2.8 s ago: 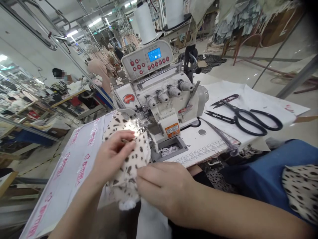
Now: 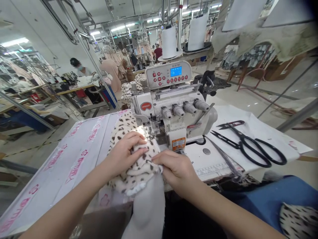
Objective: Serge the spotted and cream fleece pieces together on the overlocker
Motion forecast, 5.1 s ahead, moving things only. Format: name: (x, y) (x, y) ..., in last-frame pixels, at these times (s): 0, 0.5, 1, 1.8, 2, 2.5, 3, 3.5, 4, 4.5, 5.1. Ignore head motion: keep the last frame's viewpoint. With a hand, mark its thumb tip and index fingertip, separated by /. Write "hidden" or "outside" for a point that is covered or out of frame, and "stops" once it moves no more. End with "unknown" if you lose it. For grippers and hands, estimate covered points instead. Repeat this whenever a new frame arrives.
spotted fleece piece: (135, 163) (133, 161) (126, 147) (129, 142) (129, 139) (128, 137) (131, 138) (127, 135) (129, 144) (134, 145) (125, 137)
long cream fleece strip: (148, 209) (146, 204) (145, 190) (148, 218) (150, 207) (152, 197) (153, 206) (151, 205) (151, 207) (151, 217) (152, 193)
left hand: (146, 149)/(147, 146) (142, 142)/(143, 142) (138, 132)/(139, 133) (144, 174)/(149, 170) (140, 164)/(145, 154) (143, 156)/(146, 146) (151, 155)/(152, 152) (152, 150)/(153, 152) (134, 173)/(137, 163) (151, 172)/(160, 166) (126, 162)/(133, 150)
right hand: (164, 165)/(151, 166) (162, 159)/(150, 162) (160, 148)/(149, 149) (146, 177)/(144, 179) (150, 175)/(149, 174) (173, 144)/(172, 146) (150, 170)/(151, 176) (153, 162)/(152, 167) (153, 174)/(149, 178) (154, 176)/(150, 180) (155, 171)/(152, 172)

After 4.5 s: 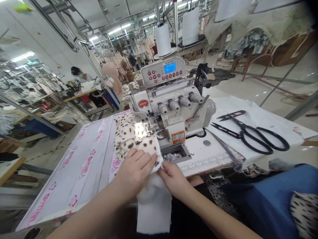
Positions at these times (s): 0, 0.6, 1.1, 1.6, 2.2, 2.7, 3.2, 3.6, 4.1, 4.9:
spotted fleece piece: (134, 139) (126, 133) (129, 141) (131, 137) (126, 135) (127, 138) (125, 136) (126, 136) (126, 136) (134, 158)
long cream fleece strip: (154, 202) (154, 182) (146, 184) (149, 187) (149, 181) (153, 188) (153, 181) (153, 180) (154, 181) (161, 174)
left hand: (151, 163)/(159, 157) (128, 155)/(134, 144) (145, 162)/(142, 146) (142, 155)/(153, 145) (146, 144)/(153, 141) (150, 150)/(153, 145) (151, 143)/(153, 141) (151, 145)/(152, 143) (151, 146)/(154, 139) (152, 202)/(159, 199)
right hand: (156, 167)/(153, 171) (156, 163)/(153, 164) (145, 163)/(139, 162) (153, 166)/(149, 169) (155, 158)/(153, 163) (154, 162)/(153, 169) (154, 153)/(155, 161) (154, 157)/(155, 165) (153, 153)/(152, 160) (157, 171)/(153, 172)

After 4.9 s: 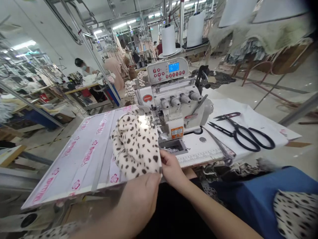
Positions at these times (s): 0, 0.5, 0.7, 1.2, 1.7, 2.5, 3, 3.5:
spotted fleece piece: (137, 147) (145, 154) (144, 156) (140, 152) (139, 152) (122, 166) (113, 175) (112, 172)
long cream fleece strip: (160, 163) (165, 195) (170, 182) (169, 173) (157, 211) outside outside outside
left hand: (152, 183)/(157, 182) (143, 137)/(146, 134) (145, 137)/(148, 135) (144, 125)/(146, 129) (147, 209)/(145, 190) (136, 221)/(145, 219) (129, 232)/(140, 228) outside/(142, 237)
right hand: (156, 160)/(152, 161) (156, 154)/(155, 160) (157, 155)/(156, 160) (153, 142)/(153, 148) (156, 193)/(154, 193) (158, 224)/(142, 227) (153, 229)/(142, 237) (151, 221)/(147, 237)

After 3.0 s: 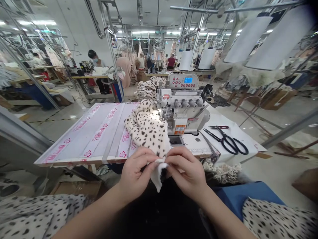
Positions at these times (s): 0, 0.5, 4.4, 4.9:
spotted fleece piece: (148, 131) (148, 129) (149, 114) (146, 107)
long cream fleece strip: (158, 176) (159, 169) (160, 135) (150, 124)
left hand: (156, 162)/(162, 161) (161, 169)/(166, 161) unknown
right hand: (170, 163)/(164, 164) (168, 161)/(167, 165) (173, 136)/(168, 136) (169, 129)/(165, 129)

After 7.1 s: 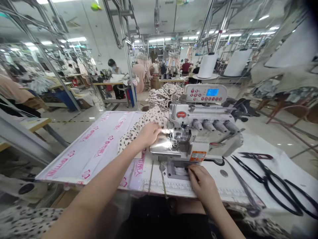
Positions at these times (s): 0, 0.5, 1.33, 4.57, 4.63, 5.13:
spotted fleece piece: (142, 125) (118, 167) (101, 168) hidden hidden outside
long cream fleece strip: hidden (140, 192) (99, 201) hidden hidden outside
left hand: (160, 129)/(160, 133) outside (62, 181)/(72, 168) unknown
right hand: (191, 170)/(187, 168) (161, 188)/(159, 178) (140, 208)/(137, 196) outside outside (209, 217)/(190, 209)

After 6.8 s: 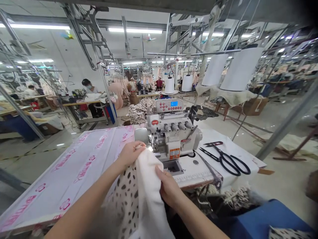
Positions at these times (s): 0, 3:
spotted fleece piece: (124, 199) (126, 209)
long cream fleece strip: (151, 193) (143, 176)
left hand: (144, 148)/(145, 148) outside/(173, 236)
right hand: (155, 171)/(150, 176) outside

